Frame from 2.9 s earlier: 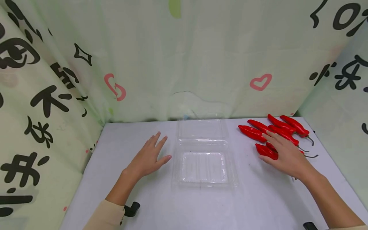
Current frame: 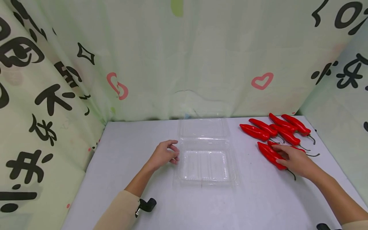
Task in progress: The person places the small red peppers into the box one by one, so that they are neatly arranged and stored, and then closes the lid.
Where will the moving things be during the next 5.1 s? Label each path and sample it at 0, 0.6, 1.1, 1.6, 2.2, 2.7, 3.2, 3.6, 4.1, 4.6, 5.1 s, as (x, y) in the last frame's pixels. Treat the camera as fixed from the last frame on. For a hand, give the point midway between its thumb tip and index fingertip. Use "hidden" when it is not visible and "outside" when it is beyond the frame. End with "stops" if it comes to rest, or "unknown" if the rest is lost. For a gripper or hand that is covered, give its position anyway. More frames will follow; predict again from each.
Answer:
red chili pepper: (271, 155) (270, 156) (270, 156) (270, 155) (266, 150) (259, 144) (247, 142) (236, 141) (224, 141) (213, 143) (207, 146)
right hand: (276, 155) (275, 156) (274, 156) (274, 156) (272, 152) (264, 146) (253, 144) (242, 143) (231, 143) (220, 145) (215, 147)

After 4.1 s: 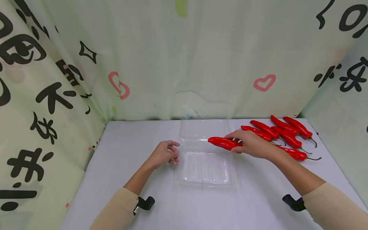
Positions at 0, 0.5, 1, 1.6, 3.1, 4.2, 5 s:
red chili pepper: (225, 143) (214, 144) (208, 147) (202, 149) stops
right hand: (232, 145) (221, 147) (216, 148) (210, 151) stops

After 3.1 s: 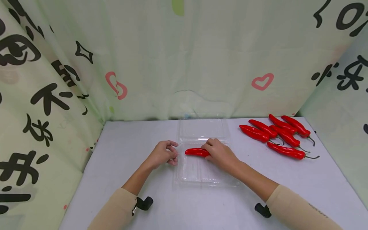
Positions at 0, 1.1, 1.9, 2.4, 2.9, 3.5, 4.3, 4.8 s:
right hand: (208, 153) (207, 153) (209, 152) (213, 150) (225, 146) (251, 145) (278, 146) (287, 148)

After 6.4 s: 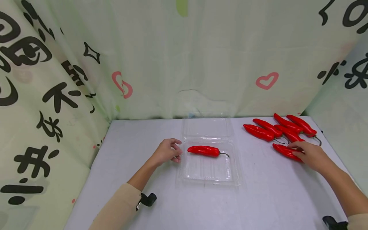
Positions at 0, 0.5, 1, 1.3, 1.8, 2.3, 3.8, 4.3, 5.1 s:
red chili pepper: (290, 153) (290, 153) (290, 153) (290, 152) (290, 153) (289, 152) (252, 142) (238, 142) (215, 144)
right hand: (293, 151) (294, 153) (296, 154) (296, 154) (297, 154) (294, 153) (258, 144) (244, 144) (222, 146)

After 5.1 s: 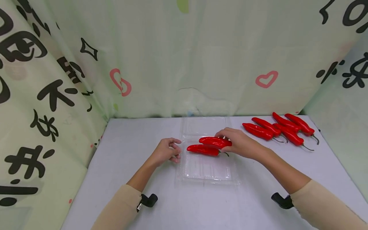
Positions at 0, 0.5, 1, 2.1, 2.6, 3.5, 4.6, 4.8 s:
red chili pepper: (216, 142) (205, 148) (206, 151) (204, 157) stops
right hand: (222, 145) (215, 149) (212, 153) (209, 160) (210, 160) (210, 159) (213, 156) (218, 153)

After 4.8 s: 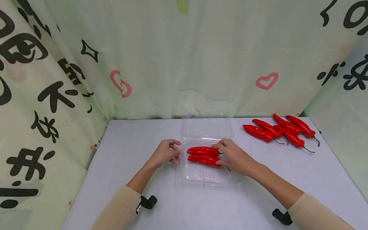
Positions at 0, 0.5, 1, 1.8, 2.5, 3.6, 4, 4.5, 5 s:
right hand: (218, 155) (232, 150) (246, 142) (260, 132) (262, 131) (261, 135) stops

